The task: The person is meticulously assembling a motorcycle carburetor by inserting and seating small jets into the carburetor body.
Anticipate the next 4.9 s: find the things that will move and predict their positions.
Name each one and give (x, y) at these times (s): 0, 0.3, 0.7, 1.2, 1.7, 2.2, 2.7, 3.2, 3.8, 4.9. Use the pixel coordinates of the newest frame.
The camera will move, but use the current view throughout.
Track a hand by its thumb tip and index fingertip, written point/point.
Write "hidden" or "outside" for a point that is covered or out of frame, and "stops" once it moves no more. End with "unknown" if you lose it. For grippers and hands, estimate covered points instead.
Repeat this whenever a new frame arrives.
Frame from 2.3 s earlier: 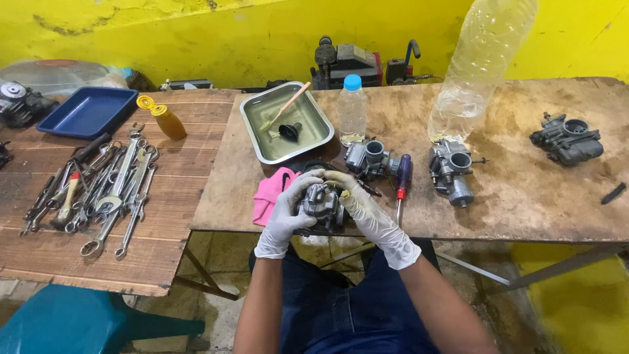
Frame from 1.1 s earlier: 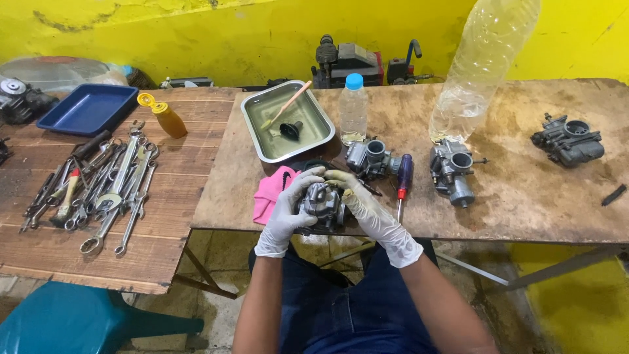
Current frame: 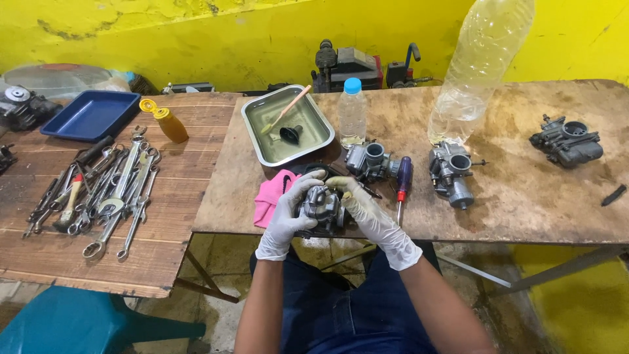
right hand: (341, 197)/(326, 180) (341, 195)/(321, 181) (343, 198)/(327, 178) (340, 193)/(324, 178) (339, 192)/(320, 181) (333, 200)/(326, 176) (332, 210)/(330, 179) (323, 224)/(325, 184) stops

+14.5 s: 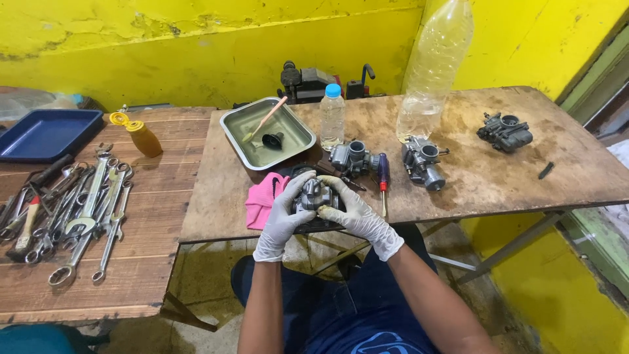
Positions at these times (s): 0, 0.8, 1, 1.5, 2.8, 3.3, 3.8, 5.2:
right hand: (315, 213)/(315, 179) (325, 183)/(314, 179) (327, 183)/(317, 179) (328, 183)/(318, 176) (326, 182)/(315, 175) (324, 182)/(311, 176) (332, 177)/(314, 177) (324, 185)/(315, 178)

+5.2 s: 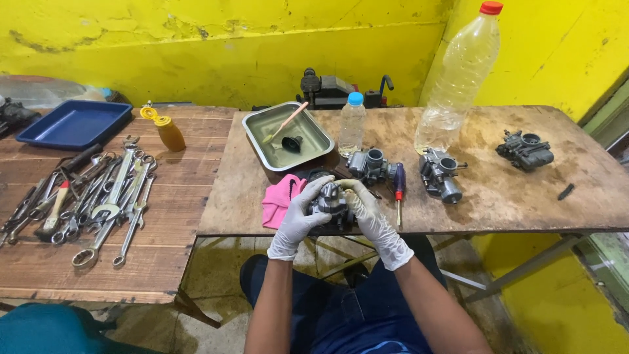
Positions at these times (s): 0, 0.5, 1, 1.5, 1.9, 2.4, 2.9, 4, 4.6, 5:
right hand: (342, 190)/(333, 182) (347, 194)/(334, 183) (346, 193)/(336, 181) (342, 198)/(333, 182) (345, 199)/(333, 192) (344, 193)/(333, 181) (342, 200)/(335, 186) (346, 192)/(339, 183) (342, 194)/(331, 183) (344, 202)/(338, 183)

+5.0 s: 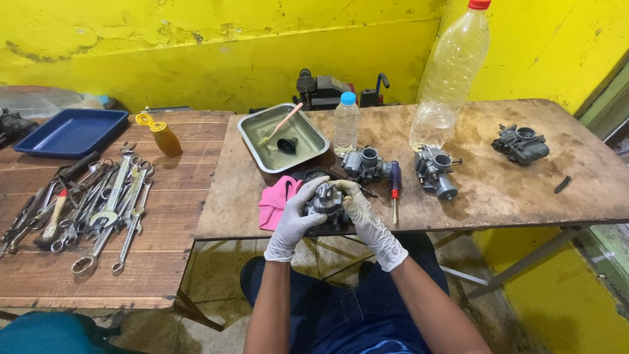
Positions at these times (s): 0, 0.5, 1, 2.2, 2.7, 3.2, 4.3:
right hand: (339, 202)/(332, 182) (337, 194)/(328, 186) (338, 197)/(327, 189) (325, 195)/(326, 190) (336, 200)/(332, 192) (346, 196)/(335, 184) (333, 205)/(334, 179)

